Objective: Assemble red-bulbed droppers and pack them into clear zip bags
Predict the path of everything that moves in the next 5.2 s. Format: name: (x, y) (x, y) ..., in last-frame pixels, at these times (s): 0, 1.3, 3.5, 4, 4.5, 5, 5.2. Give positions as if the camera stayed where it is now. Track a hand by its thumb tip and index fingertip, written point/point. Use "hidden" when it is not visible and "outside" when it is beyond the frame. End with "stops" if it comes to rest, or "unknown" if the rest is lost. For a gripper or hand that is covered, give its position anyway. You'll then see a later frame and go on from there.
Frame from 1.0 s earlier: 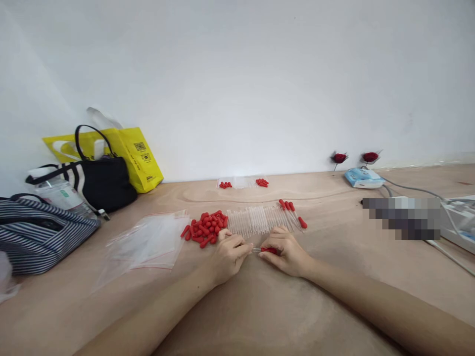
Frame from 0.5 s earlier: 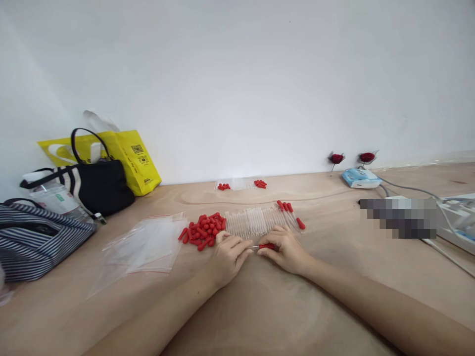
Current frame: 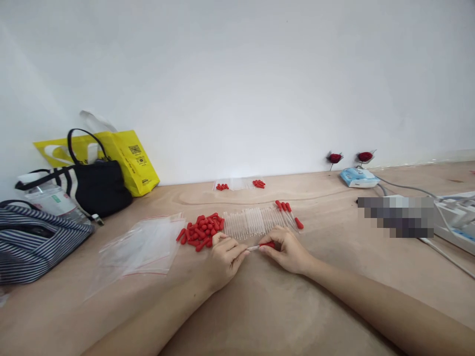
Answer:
red rubber bulb: (267, 245) hidden hidden hidden (292, 207) stops
clear glass dropper tube: (253, 248) (307, 209) hidden hidden (302, 221) stops
red rubber bulb: (299, 223) (299, 223) hidden hidden (255, 236) (257, 244) (256, 247)
left hand: (246, 250)/(249, 252) (242, 246)/(245, 242) unknown
right hand: (260, 248)/(261, 252) (297, 196)/(296, 194) (280, 208)/(283, 216) (283, 210)/(289, 216) (255, 240)/(251, 241) (254, 249)/(251, 248) (254, 250)/(249, 251)

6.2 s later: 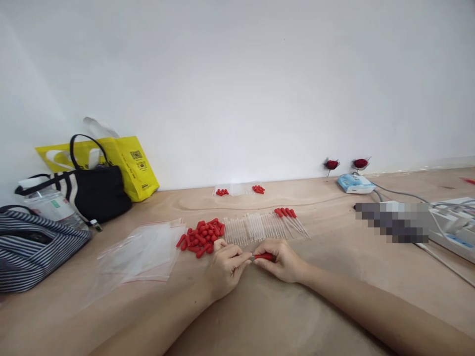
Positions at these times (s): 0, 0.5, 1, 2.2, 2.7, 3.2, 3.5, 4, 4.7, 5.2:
red rubber bulb: hidden hidden hidden hidden hidden hidden hidden hidden (214, 207) (246, 257)
clear glass dropper tube: hidden hidden hidden hidden hidden hidden hidden hidden (282, 209) (260, 242)
left hand: (248, 258)/(253, 259) (244, 255)/(247, 257) (243, 255)/(247, 260) (247, 257)/(249, 255) (247, 258)/(249, 257) (246, 256)/(248, 256) (219, 233)/(217, 235) (213, 223)/(212, 222) (219, 202)/(217, 203) (248, 262)/(243, 261)
right hand: (255, 262)/(254, 263) (262, 255)/(262, 255) (261, 258)/(260, 259) (287, 213)/(292, 210) (285, 220)/(290, 218) (287, 220)/(288, 221) (283, 220)/(286, 225) (283, 224)/(285, 223) (282, 213)/(287, 222) (273, 244)/(263, 244)

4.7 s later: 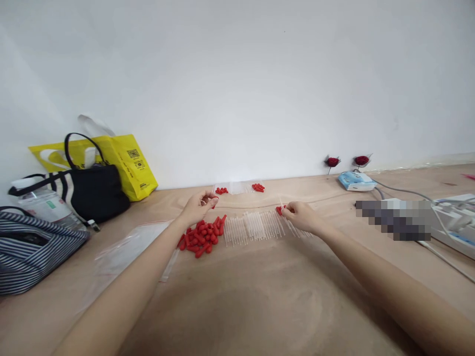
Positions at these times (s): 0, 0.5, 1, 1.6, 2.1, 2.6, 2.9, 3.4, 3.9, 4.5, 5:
red rubber bulb: (213, 206) (246, 257) (245, 249) (239, 256) (242, 265) (245, 266) (243, 260) (291, 204) (291, 210) hidden hidden
clear glass dropper tube: (282, 208) (261, 241) (255, 249) (254, 256) (258, 264) (257, 265) (256, 261) (299, 215) (300, 220) hidden hidden
left hand: (219, 201)/(216, 202) (248, 262)/(243, 260) (245, 249)/(249, 253) (245, 257)/(247, 259) (249, 265)/(249, 270) (250, 268)/(252, 271) (247, 262)/(250, 265) (238, 253)/(241, 247) (239, 255)/(242, 255) (230, 217)/(223, 220) (231, 218)/(228, 221)
right hand: (283, 211)/(287, 220) (274, 244)/(263, 243) (266, 254)/(260, 256) (266, 258)/(258, 260) (268, 263)/(262, 267) (264, 264)/(260, 270) (264, 265)/(261, 265) (297, 215)/(296, 221) (297, 220)/(300, 222) (280, 217)/(282, 222) (283, 219)/(280, 220)

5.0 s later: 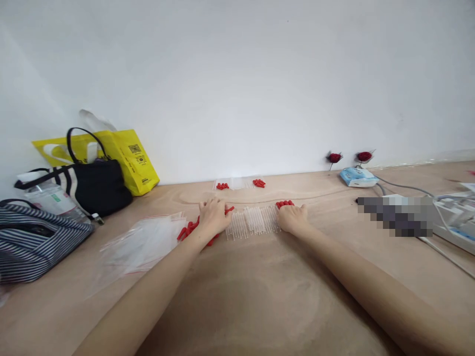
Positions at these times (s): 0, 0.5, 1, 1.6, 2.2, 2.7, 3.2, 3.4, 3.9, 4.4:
red rubber bulb: (230, 210) (240, 253) (240, 246) (245, 242) (244, 249) (247, 249) (243, 246) (248, 229) (296, 204) (298, 205)
clear glass dropper tube: hidden (264, 246) (261, 251) (256, 245) (256, 252) (256, 254) (256, 251) (264, 236) (306, 214) (306, 214)
left hand: (231, 213)/(228, 215) (243, 258)/(246, 253) (243, 252)/(245, 251) (245, 249)/(251, 247) (248, 253)/(251, 257) (250, 256)/(252, 263) (245, 251)/(248, 255) (240, 245)/(242, 233) (240, 250)/(244, 242) (239, 247)/(242, 244)
right hand: (283, 215)/(280, 215) (276, 246)/(281, 249) (270, 251)/(273, 250) (264, 248)/(261, 250) (262, 254)/(260, 258) (261, 255)/(263, 263) (265, 255)/(261, 255) (272, 239)/(269, 240) (306, 216)/(306, 221) (302, 213)/(303, 216)

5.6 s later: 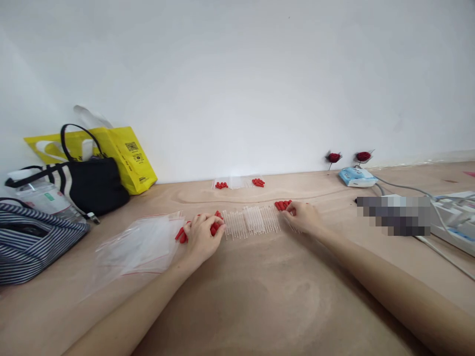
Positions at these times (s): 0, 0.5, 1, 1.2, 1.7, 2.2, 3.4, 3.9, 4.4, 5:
red rubber bulb: hidden hidden hidden hidden (244, 252) (244, 245) (248, 257) (249, 255) (297, 196) (301, 206)
clear glass dropper tube: hidden hidden (274, 213) (277, 222) (261, 244) (261, 244) (261, 255) (258, 255) (305, 205) hidden
left hand: (222, 225)/(222, 227) (224, 219)/(220, 222) (225, 215)/(222, 221) (230, 216)/(230, 218) (247, 255)/(251, 250) (245, 248)/(247, 246) (251, 258)/(252, 264) (250, 258)/(254, 262) (242, 251)/(247, 239) (241, 250)/(244, 247)
right hand: (286, 212)/(288, 215) (278, 215)/(280, 217) (278, 217)/(280, 218) (280, 228)/(278, 231) (276, 245)/(266, 243) (273, 249)/(267, 250) (271, 255)/(265, 260) (266, 256)/(261, 258) (304, 208)/(303, 207) (303, 214)/(301, 212)

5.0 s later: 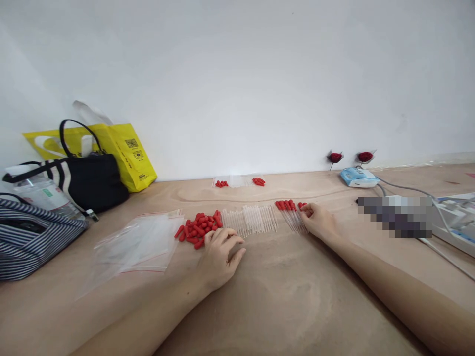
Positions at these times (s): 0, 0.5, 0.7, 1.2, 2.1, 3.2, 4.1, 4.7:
red rubber bulb: hidden hidden hidden hidden (252, 252) (245, 245) (247, 257) (247, 258)
clear glass dropper tube: hidden hidden hidden (273, 216) (270, 231) (260, 245) (261, 257) (262, 257)
left hand: (241, 249)/(243, 246) (207, 214)/(211, 213) (209, 216)/(211, 216) (218, 218)/(218, 217) (254, 256)/(263, 252) (248, 247)/(252, 246) (252, 258)/(256, 257) (255, 264)/(257, 258)
right hand: (304, 214)/(302, 212) (277, 212)/(279, 217) (276, 211)/(280, 215) (278, 216)/(279, 218) (285, 236)/(275, 233) (270, 253)/(265, 254) (270, 260)/(263, 261) (267, 258)/(261, 262)

